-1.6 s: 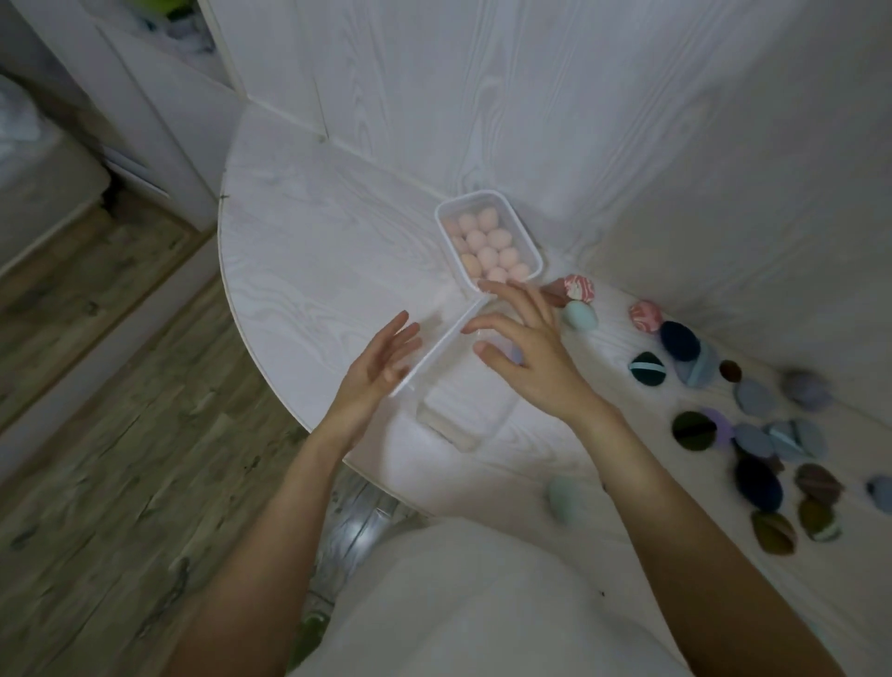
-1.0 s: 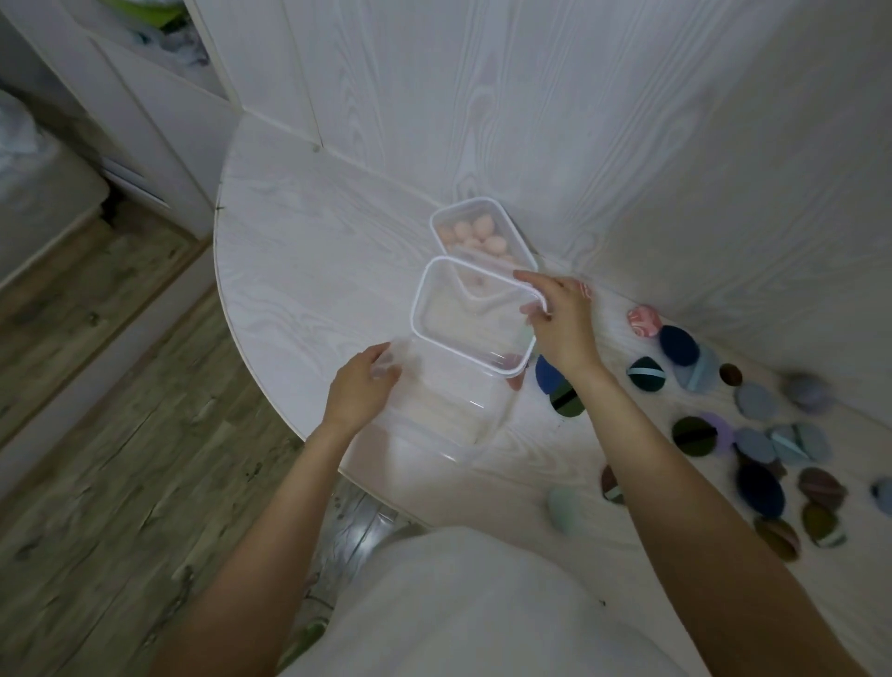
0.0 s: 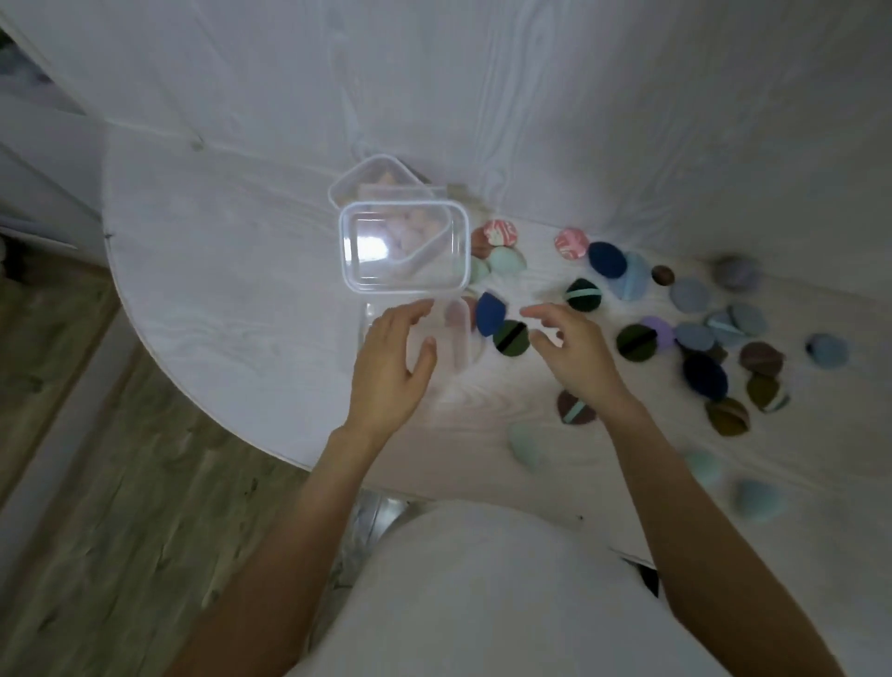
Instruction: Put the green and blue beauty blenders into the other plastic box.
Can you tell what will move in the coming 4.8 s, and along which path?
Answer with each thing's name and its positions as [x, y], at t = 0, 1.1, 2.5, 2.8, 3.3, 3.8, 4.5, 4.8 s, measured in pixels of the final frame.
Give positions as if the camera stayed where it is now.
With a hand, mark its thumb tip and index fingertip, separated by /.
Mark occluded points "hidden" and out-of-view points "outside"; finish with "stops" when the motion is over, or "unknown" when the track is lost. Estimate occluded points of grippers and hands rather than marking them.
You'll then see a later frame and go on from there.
mint green beauty blender: [525, 444] [435, 342] hidden hidden hidden hidden hidden hidden
mint green beauty blender: [701, 465] [576, 380] [404, 355] [402, 361] [403, 358] [401, 361] hidden hidden
mint green beauty blender: [506, 261] [506, 261] [506, 261] [506, 261] [502, 260] [440, 333] [434, 357] [431, 358]
left hand: [428, 335]/[428, 302] [452, 334]/[457, 314] [384, 389]/[388, 361] [388, 385]/[393, 355] [409, 382]/[395, 362] [409, 382]/[398, 358] [411, 383]/[418, 353] [418, 374]/[420, 352]
right hand: [532, 330]/[521, 310] [543, 383]/[553, 359] [409, 352]/[409, 338] [412, 338]/[414, 327] [506, 265]/[514, 244] [437, 334]/[430, 317] [453, 303]/[455, 302] [471, 268]/[477, 245]

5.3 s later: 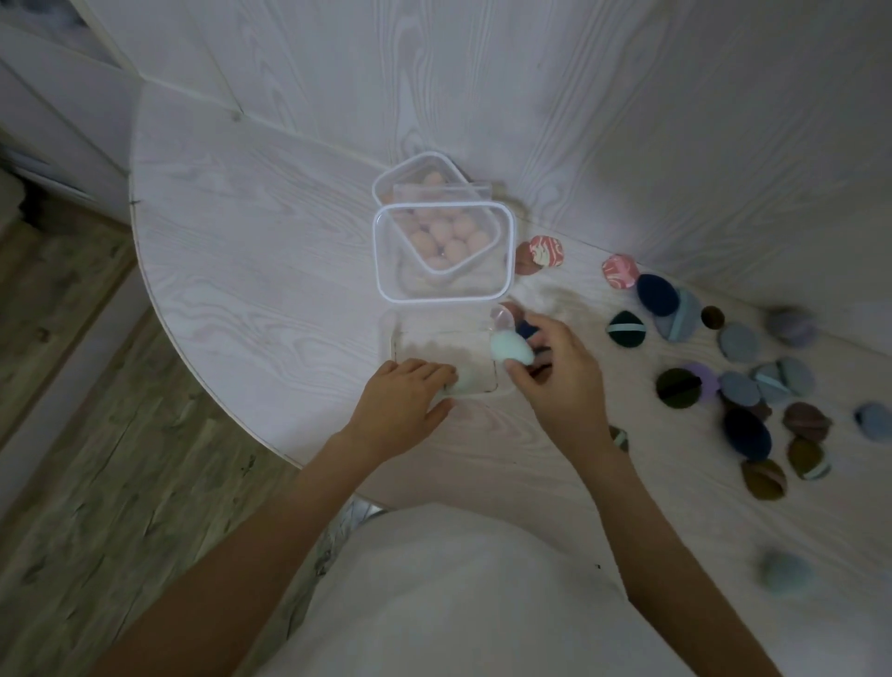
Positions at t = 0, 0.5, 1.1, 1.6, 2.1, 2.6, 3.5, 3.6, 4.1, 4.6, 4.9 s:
mint green beauty blender: [510, 348] [486, 377] [486, 380] [503, 378] stops
mint green beauty blender: [785, 571] [785, 571] [785, 571] [785, 571] [805, 542] [823, 514] [679, 436] [613, 411] [428, 340] [422, 363] [425, 364]
left hand: [450, 399]/[449, 381] [447, 401]/[446, 386] [451, 400]/[452, 376] [447, 380]/[447, 359] [654, 442]/[668, 425] [765, 414]/[768, 391] [555, 409]/[540, 380] [490, 413]/[473, 370] [428, 403]/[424, 373] [431, 408]/[414, 351] [428, 406]/[415, 356]
right hand: [512, 360]/[524, 323] [482, 370]/[497, 366] [490, 370]/[489, 373] [501, 345]/[490, 340] [742, 526]/[753, 499] [796, 518]/[804, 491] [657, 439]/[666, 415] [602, 424]/[600, 390] [430, 340]/[429, 325] [473, 339]/[471, 326] [535, 356]/[525, 321]

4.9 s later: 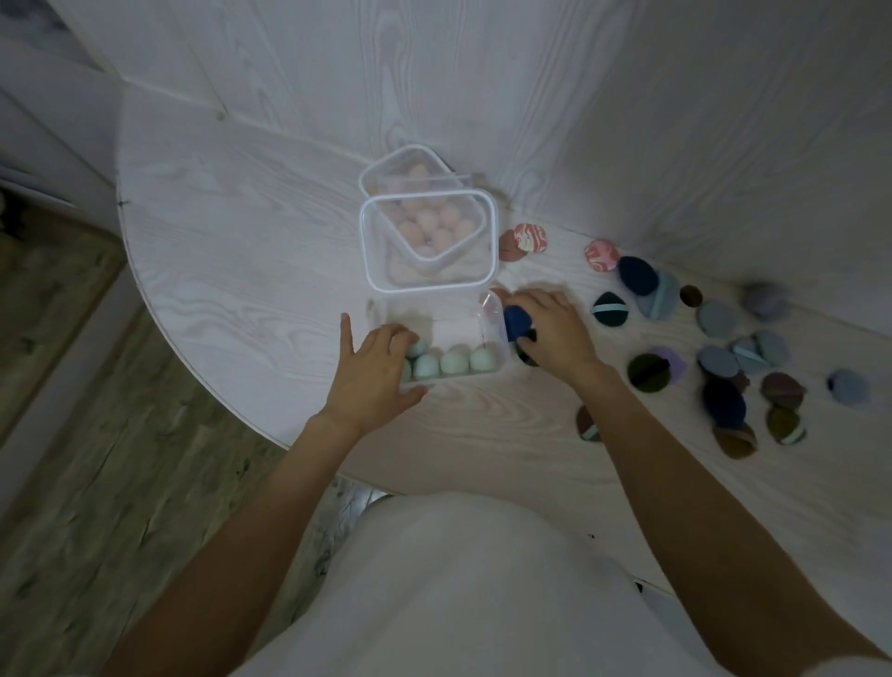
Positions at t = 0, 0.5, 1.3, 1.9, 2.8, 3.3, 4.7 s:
clear plastic box with white-rimmed hinged lid: [438, 332] [438, 332] [453, 332] [470, 330] [468, 334] [468, 336] [529, 359]
dark blue beauty blender: [516, 322] [463, 325] [453, 338] [472, 337] [471, 339] [468, 345] [522, 367]
dark blue beauty blender: [638, 275] [638, 275] [638, 275] [622, 278] [621, 295] [467, 306] [520, 344]
left hand: [421, 389]/[407, 341] [421, 385]/[415, 332] [448, 389]/[438, 340] [467, 385]/[467, 332] [466, 385]/[465, 336] [462, 385]/[462, 340] [520, 414]/[527, 368]
right hand: [523, 338]/[512, 304] [456, 336]/[469, 310] [568, 318]/[562, 301] [627, 300]/[639, 278] [611, 304]/[633, 296] [490, 319]/[474, 297] [617, 386]/[606, 372]

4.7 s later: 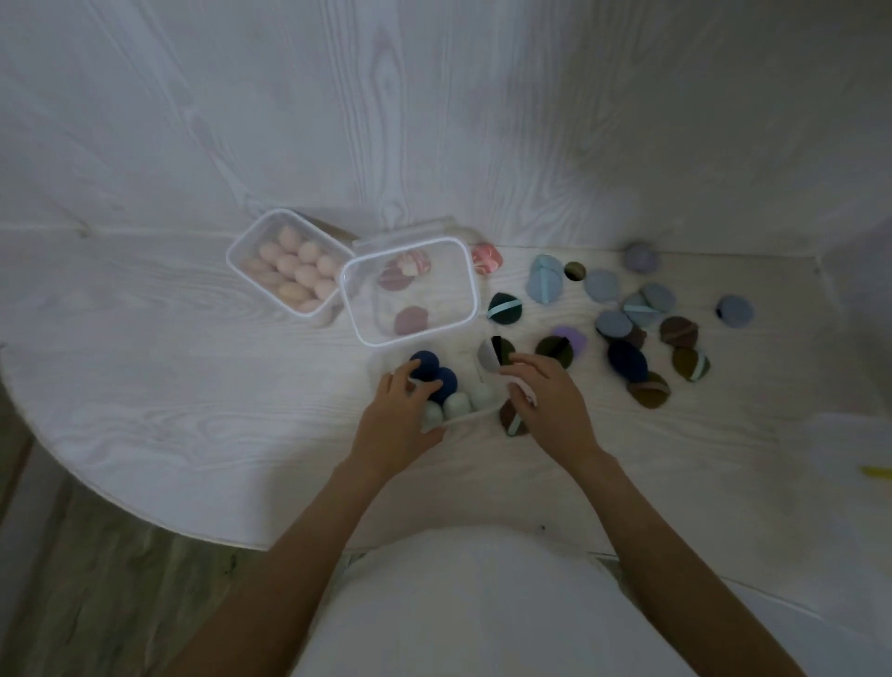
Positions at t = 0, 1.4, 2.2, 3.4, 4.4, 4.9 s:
clear plastic box with white-rimmed hinged lid: [438, 377] [464, 373] [470, 353] [474, 362] [478, 354] [484, 369]
dark blue beauty blender: [442, 384] [487, 365] stops
dark blue beauty blender: [424, 366] [466, 354] [487, 329] [479, 346] stops
dark blue beauty blender: [627, 360] [497, 369] [515, 355] stops
grey-purple beauty blender: [640, 257] [640, 257] [638, 256] [497, 338] stops
left hand: [441, 433]/[435, 386] [478, 425]/[474, 353] [493, 395]/[507, 339] [493, 407]/[479, 339] [425, 258]/[436, 259] [460, 397]/[415, 355]
right hand: [514, 380]/[505, 368] [502, 372]/[504, 369] [637, 270]/[647, 244] [502, 344]/[503, 338] [541, 236]/[527, 241] [505, 419]/[523, 355]

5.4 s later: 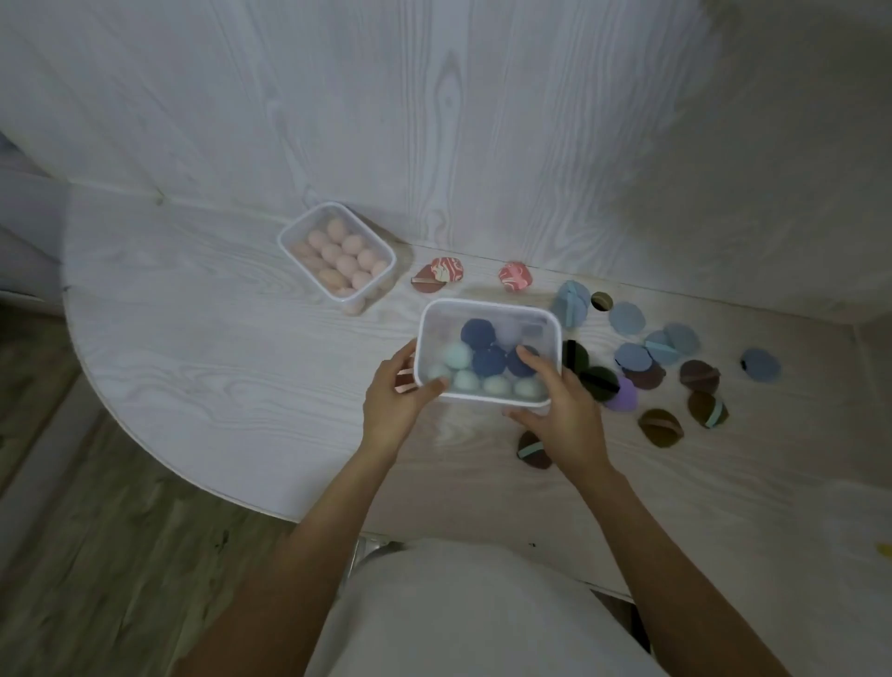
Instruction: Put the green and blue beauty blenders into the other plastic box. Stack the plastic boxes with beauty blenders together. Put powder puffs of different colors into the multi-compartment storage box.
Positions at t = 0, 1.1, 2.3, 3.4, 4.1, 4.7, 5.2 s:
clear plastic box with white-rimmed hinged lid: [488, 356] [334, 230] stops
clear compartment box with yellow handle: [857, 579] [857, 579] [709, 527] [766, 531] [783, 534] stops
olive green puff with black strap: [573, 357] [573, 357] [573, 357] [573, 357] [573, 357] [573, 357] [767, 428]
olive green puff with black strap: [599, 382] [599, 382] [599, 382] [599, 382] [599, 382] [623, 385] [822, 449]
left hand: [445, 378]/[421, 341] [470, 386]/[480, 362] [659, 514]/[644, 517] [726, 514]/[711, 446] [535, 459]/[522, 423] [577, 355]/[561, 341] [757, 426]/[751, 416]
right hand: [502, 407]/[523, 347] [533, 440]/[527, 427] [748, 608]/[740, 525] [867, 611]/[874, 586] [644, 421]/[632, 398] [622, 387]/[630, 375] [853, 467]/[855, 454]

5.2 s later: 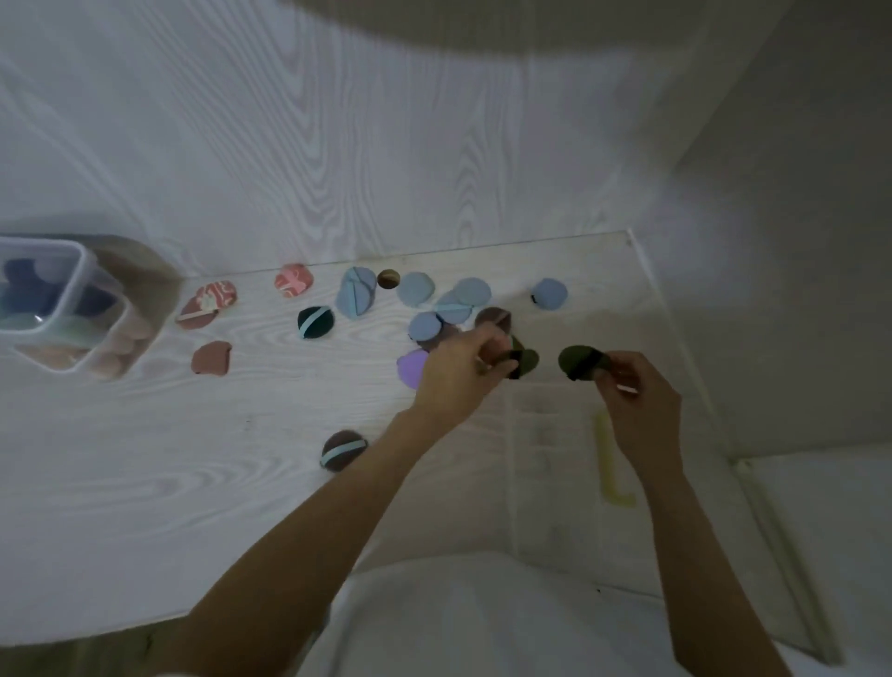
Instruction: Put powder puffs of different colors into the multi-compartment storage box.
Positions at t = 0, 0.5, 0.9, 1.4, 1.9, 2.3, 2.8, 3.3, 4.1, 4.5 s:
clear compartment box with yellow handle: [564, 454] [564, 454] [564, 454] [544, 459] [511, 446] [515, 448] [513, 448] [518, 441] stops
olive green puff with black strap: [519, 362] [547, 408] [539, 407] [504, 406] [480, 398] stops
olive green puff with black strap: [581, 363] [564, 382] [543, 401] [504, 404] [479, 392] stops
dark teal puff with light blue strap: [315, 322] [315, 322] [315, 322] [315, 322] [324, 318] [479, 372] [490, 377] [480, 381] stops
light blue puff with dark strap: [425, 327] [425, 327] [425, 327] [425, 327] [425, 327] [425, 327] [425, 327] [425, 327] [421, 330] [483, 339]
light blue round puff: [471, 293] [471, 293] [471, 293] [471, 293] [471, 293] [471, 293] [471, 293] [471, 293] [467, 278] [522, 335]
left hand: [509, 363]/[501, 355] [544, 399]/[542, 398] [529, 415]/[536, 408] [368, 333]/[361, 317] [322, 319]/[313, 314] [469, 376]/[467, 362] [475, 376]/[476, 376] [450, 370]/[459, 359] [407, 326]/[407, 318] [469, 356]/[472, 344]
right hand: [600, 372]/[601, 359] [585, 385]/[583, 372] [553, 410]/[549, 405] [521, 419]/[507, 405] [493, 401]/[488, 392] [503, 406]/[493, 392] [504, 403]/[497, 392] [506, 382]/[493, 380] [475, 270]/[471, 261] [536, 333]/[535, 326]

